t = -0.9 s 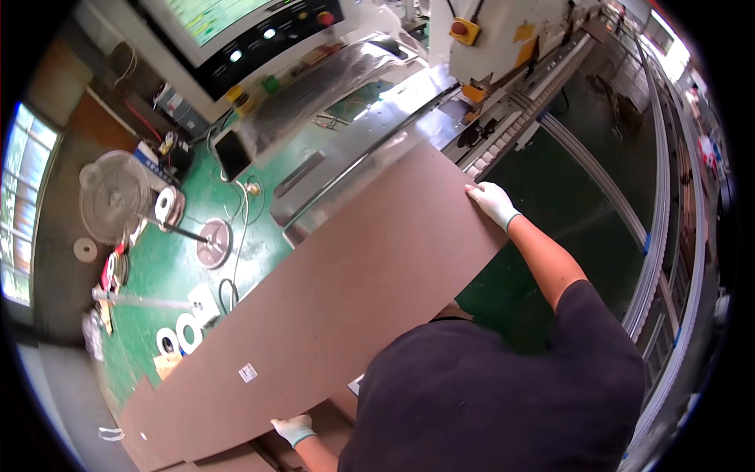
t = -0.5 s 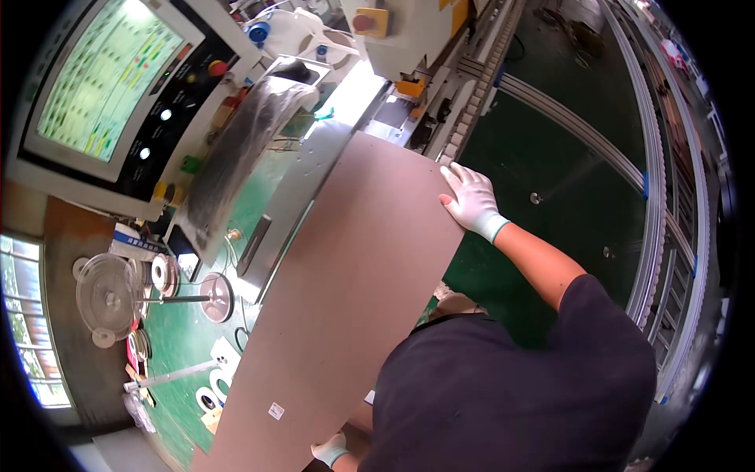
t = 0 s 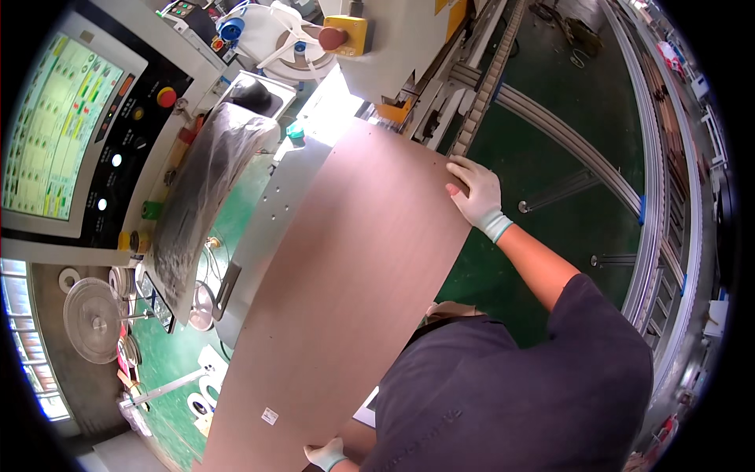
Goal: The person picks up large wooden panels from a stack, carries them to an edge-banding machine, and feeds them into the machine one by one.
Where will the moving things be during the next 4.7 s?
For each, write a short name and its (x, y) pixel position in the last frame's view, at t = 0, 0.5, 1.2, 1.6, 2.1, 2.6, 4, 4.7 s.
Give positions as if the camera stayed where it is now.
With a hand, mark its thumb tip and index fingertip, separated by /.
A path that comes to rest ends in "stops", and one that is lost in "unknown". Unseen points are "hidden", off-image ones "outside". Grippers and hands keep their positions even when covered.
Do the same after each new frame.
long brown wooden panel: (342, 289) (369, 251) (354, 255) (349, 257) (351, 259) (373, 220) (420, 141) (449, 133)
left hand: (330, 431)/(311, 430) (336, 406)/(344, 386) (345, 412)/(347, 395) (331, 426)/(340, 412) (365, 406)/(350, 400) (383, 384)/(335, 359) (291, 295)/(268, 290) (309, 302)/(276, 292)
right hand: (453, 187)/(454, 166) (479, 121)/(479, 111) (472, 176)/(470, 171) (479, 165)/(473, 160) (491, 148)/(475, 147) (477, 180)/(455, 181) (465, 185)/(442, 180) (469, 211)/(443, 215)

